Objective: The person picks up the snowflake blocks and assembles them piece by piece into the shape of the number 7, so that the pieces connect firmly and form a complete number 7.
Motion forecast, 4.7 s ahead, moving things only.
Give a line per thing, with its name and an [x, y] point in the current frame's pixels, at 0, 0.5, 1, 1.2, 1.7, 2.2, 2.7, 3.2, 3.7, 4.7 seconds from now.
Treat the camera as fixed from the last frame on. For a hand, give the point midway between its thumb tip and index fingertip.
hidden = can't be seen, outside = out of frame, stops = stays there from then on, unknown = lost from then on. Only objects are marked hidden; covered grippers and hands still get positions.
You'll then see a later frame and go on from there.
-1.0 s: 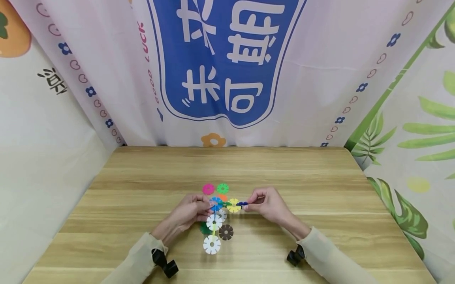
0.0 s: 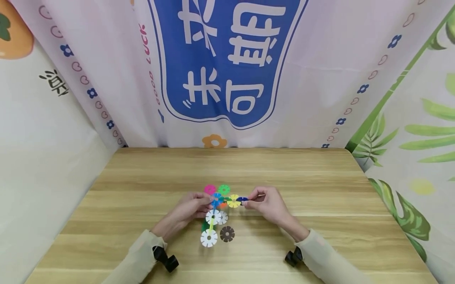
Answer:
multicolored snowflake block assembly: [217, 200] [219, 179] [213, 176] [202, 176] [198, 176] [206, 174] [203, 172] [208, 168] [213, 169] [213, 170]
dark blue snowflake block: [242, 200] [239, 192] [221, 201] [211, 201] [206, 199] [209, 199] [212, 194] [219, 189] [223, 191] [225, 192]
light green snowflake block: [225, 190] [225, 190] [225, 190] [225, 190] [222, 189] [224, 189] [232, 182] [231, 197] stops
left hand: [207, 200] [211, 196] [210, 193] [200, 192] [194, 191] [199, 189] [199, 184] [205, 180] [209, 181] [212, 184]
right hand: [239, 203] [234, 197] [214, 207] [217, 207] [217, 190] [219, 191] [228, 182] [227, 197] stops

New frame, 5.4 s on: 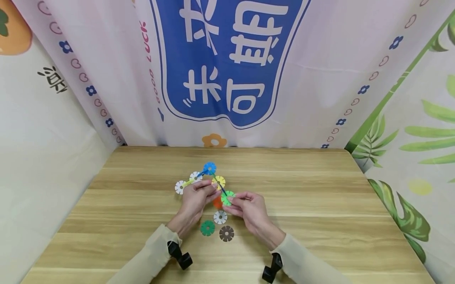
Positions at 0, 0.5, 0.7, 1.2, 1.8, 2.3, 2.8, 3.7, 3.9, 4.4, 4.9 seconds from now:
multicolored snowflake block assembly: [210, 169] [211, 168] [211, 170] [210, 166] [195, 164] [202, 166] [205, 165] [206, 160] stops
dark blue snowflake block: [223, 190] [223, 192] [223, 192] [221, 190] [204, 185] [212, 186] [216, 184] [218, 178] [218, 177] [220, 176] [221, 175]
light green snowflake block: [227, 198] [227, 201] [227, 200] [224, 198] [207, 194] [216, 194] [219, 192] [223, 185] [223, 185] [225, 183] [226, 181]
brown snowflake block: [226, 234] [226, 234] [226, 234] [226, 234] [225, 232] [227, 234] [228, 231] [231, 193] [231, 193] [233, 191] [233, 189]
left hand: [210, 183] [211, 185] [211, 185] [208, 182] [193, 178] [200, 179] [203, 177] [205, 171] stops
right hand: [225, 197] [223, 200] [224, 200] [221, 199] [217, 235] [221, 236] [222, 228] [227, 198] [227, 198] [227, 195] [227, 193]

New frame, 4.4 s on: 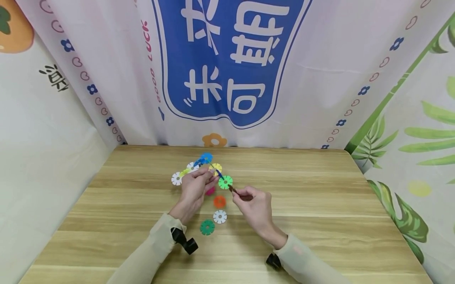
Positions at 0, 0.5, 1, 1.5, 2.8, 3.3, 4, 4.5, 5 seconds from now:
multicolored snowflake block assembly: [206, 159] [206, 158] [204, 156] [204, 159] [193, 162] [189, 161] [198, 157] [207, 155] [207, 154]
dark blue snowflake block: [220, 175] [221, 174] [221, 174] [221, 177] [204, 179] [200, 181] [208, 178] [213, 176] [216, 175]
light green snowflake block: [225, 182] [226, 181] [226, 181] [226, 183] [208, 186] [205, 188] [212, 186] [216, 184] [220, 184]
brown snowflake block: [233, 190] [234, 189] [233, 188] [232, 188] [213, 194] [209, 197] [216, 196] [218, 194] [224, 193]
white snowflake block: [220, 216] [220, 216] [220, 216] [220, 216] [220, 216] [220, 217] [224, 218] [227, 216] [230, 205]
left hand: [207, 170] [207, 169] [207, 170] [207, 173] [198, 184] [194, 187] [203, 186] [206, 182] [210, 182]
right hand: [227, 194] [227, 192] [226, 192] [227, 193] [215, 203] [213, 217] [219, 220] [223, 214] [226, 205]

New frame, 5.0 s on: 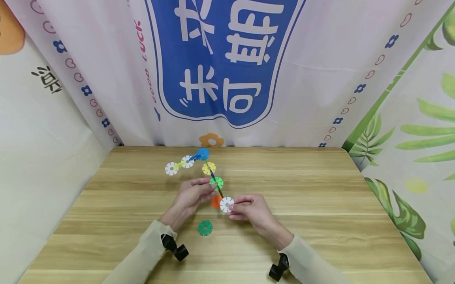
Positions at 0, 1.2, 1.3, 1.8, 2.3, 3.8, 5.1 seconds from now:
multicolored snowflake block assembly: [203, 155] [196, 159] [197, 159] [199, 159] [199, 159] [185, 154] [186, 153]
dark blue snowflake block: [213, 175] [212, 178] [212, 177] [214, 177] [214, 178] [199, 170] [201, 168]
light green snowflake block: [217, 184] [217, 185] [218, 184] [220, 184] [219, 186] [204, 177] [206, 174]
brown snowflake block: [221, 193] [223, 192] [224, 192] [225, 191] [224, 193] [209, 183] [211, 180]
white snowflake block: [227, 205] [230, 201] [230, 200] [231, 199] [230, 201] [214, 190] [216, 187]
dark green snowflake block: [205, 228] [205, 228] [205, 228] [205, 228] [205, 228] [206, 230] [226, 210]
left hand: [207, 182] [210, 186] [210, 186] [212, 186] [211, 187] [195, 177] [197, 175]
right hand: [224, 205] [227, 201] [227, 201] [227, 200] [226, 201] [199, 231] [222, 209]

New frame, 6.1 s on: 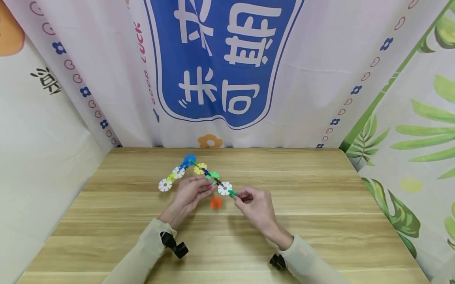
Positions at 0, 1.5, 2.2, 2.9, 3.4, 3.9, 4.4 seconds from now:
multicolored snowflake block assembly: [190, 160] [187, 160] [183, 159] [178, 159] [179, 156] [181, 155] [185, 154]
dark blue snowflake block: [206, 172] [205, 175] [192, 178] [191, 176] [192, 172] [196, 171] [200, 170]
light green snowflake block: [213, 177] [212, 180] [197, 185] [196, 182] [198, 178] [202, 176] [206, 175]
brown snowflake block: [218, 182] [218, 186] [200, 192] [200, 189] [203, 184] [206, 182] [211, 182]
white snowflake block: [225, 189] [225, 192] [205, 200] [204, 196] [207, 190] [211, 188] [215, 189]
dark green snowflake block: [232, 194] [232, 198] [210, 209] [211, 205] [213, 199] [218, 197] [223, 198]
orange snowflake block: [216, 203] [216, 203] [216, 203] [219, 201] [228, 204] [234, 208] [233, 205]
left hand: [205, 179] [204, 182] [189, 183] [188, 182] [190, 178] [194, 176] [198, 177]
right hand: [228, 198] [226, 202] [217, 196] [212, 204] [222, 199] [230, 207] [229, 206]

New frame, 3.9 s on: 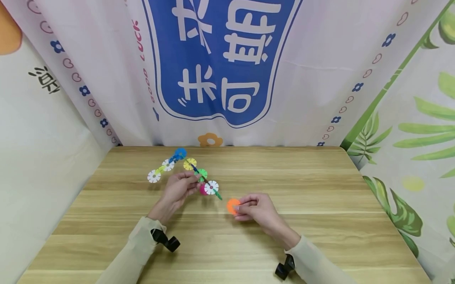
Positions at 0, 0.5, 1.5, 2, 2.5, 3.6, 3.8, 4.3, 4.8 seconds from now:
multicolored snowflake block assembly: [181, 154] [185, 153] [180, 158] [179, 157] [179, 155] [176, 164] [177, 162] [187, 153] [170, 154]
dark blue snowflake block: [196, 170] [200, 169] [198, 173] [196, 172] [198, 170] [197, 175] [197, 174] [200, 168] [182, 170]
light green snowflake block: [201, 175] [205, 174] [205, 178] [202, 177] [204, 176] [206, 179] [205, 178] [205, 174] [187, 176]
brown snowflake block: [206, 181] [210, 181] [211, 185] [208, 184] [210, 182] [212, 183] [212, 183] [210, 180] [191, 182]
white snowflake block: [211, 187] [215, 188] [218, 190] [214, 190] [216, 188] [219, 188] [218, 189] [215, 186] [196, 189]
dark green snowflake block: [218, 196] [223, 197] [225, 197] [221, 198] [223, 195] [227, 194] [226, 195] [221, 194] [200, 196]
orange snowflake block: [234, 207] [233, 205] [233, 205] [228, 205] [230, 204] [235, 199] [233, 202] [227, 201] [205, 204]
left hand: [194, 175] [198, 176] [197, 179] [195, 179] [195, 178] [197, 183] [198, 182] [207, 188] [188, 188]
right hand: [230, 207] [229, 205] [229, 204] [224, 206] [227, 203] [230, 200] [228, 203] [223, 202] [210, 187]

